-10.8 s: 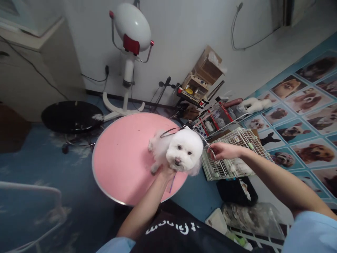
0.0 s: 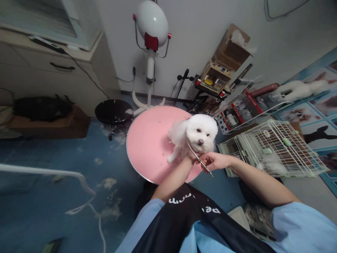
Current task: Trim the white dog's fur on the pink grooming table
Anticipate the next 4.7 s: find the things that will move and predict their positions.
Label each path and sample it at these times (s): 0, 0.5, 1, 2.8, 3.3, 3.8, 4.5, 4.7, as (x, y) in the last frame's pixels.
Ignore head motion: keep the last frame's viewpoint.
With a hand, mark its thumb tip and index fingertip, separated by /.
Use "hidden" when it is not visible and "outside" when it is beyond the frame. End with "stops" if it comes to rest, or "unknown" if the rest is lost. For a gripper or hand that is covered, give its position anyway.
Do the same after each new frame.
curved metal grooming scissors: (200, 160) (195, 155) (201, 172) (199, 153) (200, 150) (200, 153) (197, 151) (197, 150)
right hand: (204, 174)/(202, 169) (196, 168)/(188, 161) (195, 178)/(201, 182) (196, 152)/(195, 150) (198, 153)/(195, 150) (197, 155)/(195, 151) (192, 157)/(194, 151) (191, 156)/(194, 150)

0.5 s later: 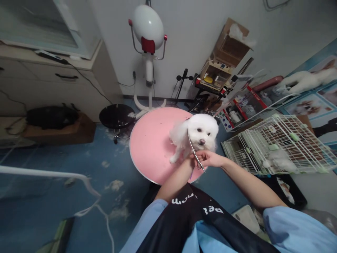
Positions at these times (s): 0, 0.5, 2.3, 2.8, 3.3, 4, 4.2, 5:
curved metal grooming scissors: (196, 155) (204, 172) (200, 153) (200, 150) (201, 153) (199, 151) (198, 150) (204, 144)
fluffy white dog: hidden (196, 134) hidden hidden (192, 129) stops
right hand: (198, 168)/(190, 161) (198, 178)/(204, 182) (197, 152)/(196, 150) (198, 153)/(196, 150) (197, 156)/(196, 151) (193, 157)/(196, 151) (192, 157)/(196, 150) (201, 151)/(201, 144)

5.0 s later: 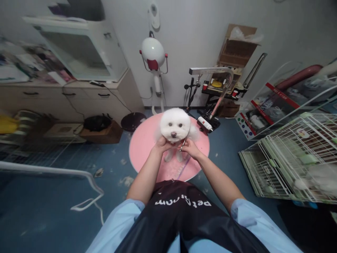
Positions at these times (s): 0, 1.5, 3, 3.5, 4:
curved metal grooming scissors: (184, 143) (188, 140) (189, 140) (191, 139) (195, 136)
right hand: (178, 149)/(181, 143) (185, 147)/(186, 141) (184, 147)/(187, 141) (185, 147)/(189, 139) (191, 145)/(193, 138)

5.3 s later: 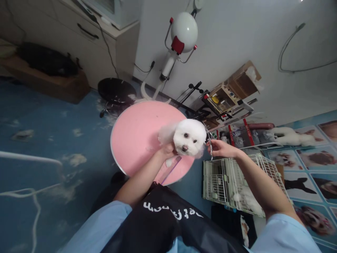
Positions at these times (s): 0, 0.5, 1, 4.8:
curved metal grooming scissors: (210, 144) (212, 140) (213, 135) (195, 161)
right hand: (210, 154)/(207, 147) (215, 151)/(209, 145) (220, 143)/(219, 142) (191, 166)/(188, 167)

